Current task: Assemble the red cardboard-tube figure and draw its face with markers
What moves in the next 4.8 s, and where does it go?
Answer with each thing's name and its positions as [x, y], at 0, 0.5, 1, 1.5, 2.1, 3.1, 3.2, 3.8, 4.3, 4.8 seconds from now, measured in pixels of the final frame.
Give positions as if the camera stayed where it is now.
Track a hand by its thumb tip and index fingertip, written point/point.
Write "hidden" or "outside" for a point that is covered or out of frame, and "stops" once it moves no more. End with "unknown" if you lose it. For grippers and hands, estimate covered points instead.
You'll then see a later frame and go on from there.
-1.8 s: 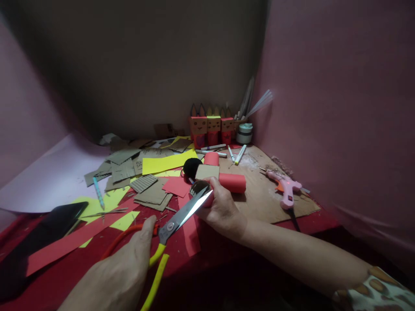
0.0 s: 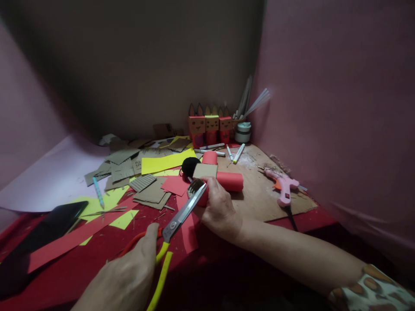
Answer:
scissors with red and yellow handles: [167, 235] [131, 224] [124, 209] stops
short red cardboard tube: [199, 193] [198, 194] [194, 194] [193, 191] [169, 172] [224, 163] stops
red tube figure with cardboard box head: [213, 173] [213, 173] [213, 173] [213, 173] [209, 175] [250, 152] [249, 153] [249, 157] stops
left hand: [138, 263]/[157, 230] [127, 246]/[130, 220] [123, 206]/[120, 214] [200, 207]/[196, 172] [177, 176]/[176, 174] [229, 172]/[227, 163] [228, 172]/[227, 164] [229, 175]/[228, 163] [231, 173]/[228, 163] [231, 169]/[230, 162]
right hand: [195, 199]/[196, 185] [190, 202]/[194, 187] [183, 217]/[183, 188] [184, 214]/[182, 183] [225, 188]/[214, 167] [254, 175]/[258, 161] [252, 176]/[255, 162] [246, 184]/[248, 171] stops

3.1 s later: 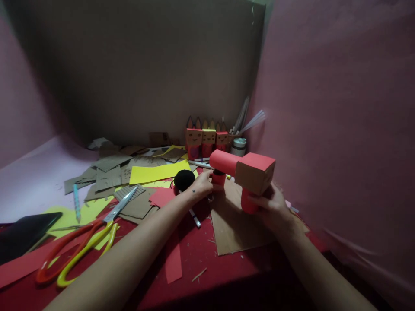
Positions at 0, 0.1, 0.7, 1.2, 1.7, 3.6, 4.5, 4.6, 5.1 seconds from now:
right hand: [248, 196]/[252, 181] [246, 196]/[250, 181] [239, 204]/[242, 189] [238, 204]/[241, 189] [240, 203]/[241, 191] [236, 204]/[237, 189] stops

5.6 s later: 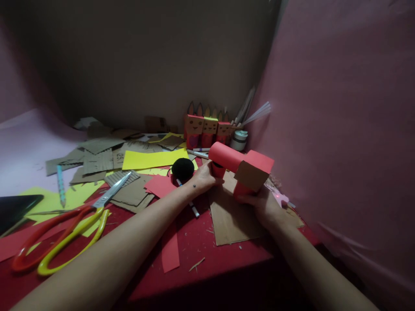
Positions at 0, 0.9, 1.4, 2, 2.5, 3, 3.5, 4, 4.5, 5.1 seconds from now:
left hand: [223, 182]/[219, 170] [225, 181]/[218, 166] [222, 180]/[218, 171] [220, 183]/[218, 170] [222, 184]/[219, 169] [218, 173]/[214, 153] [219, 174]/[218, 160] [219, 175]/[218, 160] [214, 176]/[218, 156] [218, 182]/[223, 161]

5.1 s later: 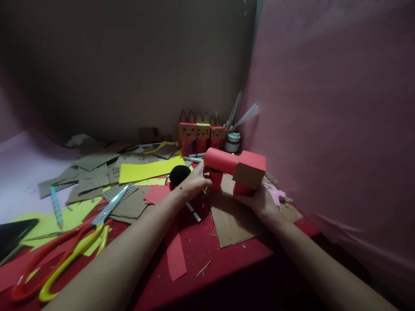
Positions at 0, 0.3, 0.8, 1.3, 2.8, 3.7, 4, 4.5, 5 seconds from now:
red tube figure with cardboard box head: [240, 168] [241, 167] [240, 167] [239, 165] [237, 163] [233, 163] stops
left hand: [216, 185]/[219, 164] [218, 186]/[219, 170] [216, 188]/[215, 178] [218, 188]/[214, 183] [214, 196]/[218, 182] [219, 194]/[215, 185] stops
right hand: [235, 193]/[243, 180] [238, 193]/[244, 181] [235, 191]/[241, 176] [232, 187]/[236, 176] [234, 185]/[237, 174] [239, 217]/[233, 211] [240, 217]/[232, 213] [239, 217]/[233, 214] [243, 215]/[236, 209]

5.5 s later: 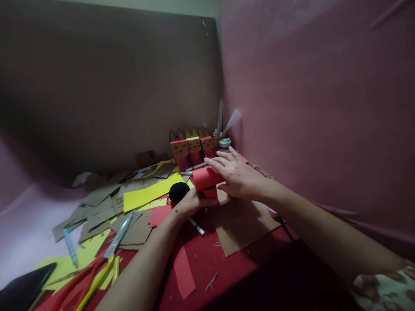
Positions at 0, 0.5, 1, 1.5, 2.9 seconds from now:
short red cardboard tube: [209, 193] [210, 193] [195, 209] [154, 193] [159, 191]
red tube figure with cardboard box head: [218, 174] [218, 174] [219, 173] [213, 176] [215, 203]
left hand: [220, 203]/[216, 192] [218, 202]/[213, 194] [200, 226]/[203, 210] [142, 187]/[158, 184] [142, 191]/[151, 184]
right hand: [222, 179]/[204, 161] [221, 176]/[206, 167] [222, 174]/[207, 165] [221, 177]/[205, 171] [194, 254]/[193, 257]

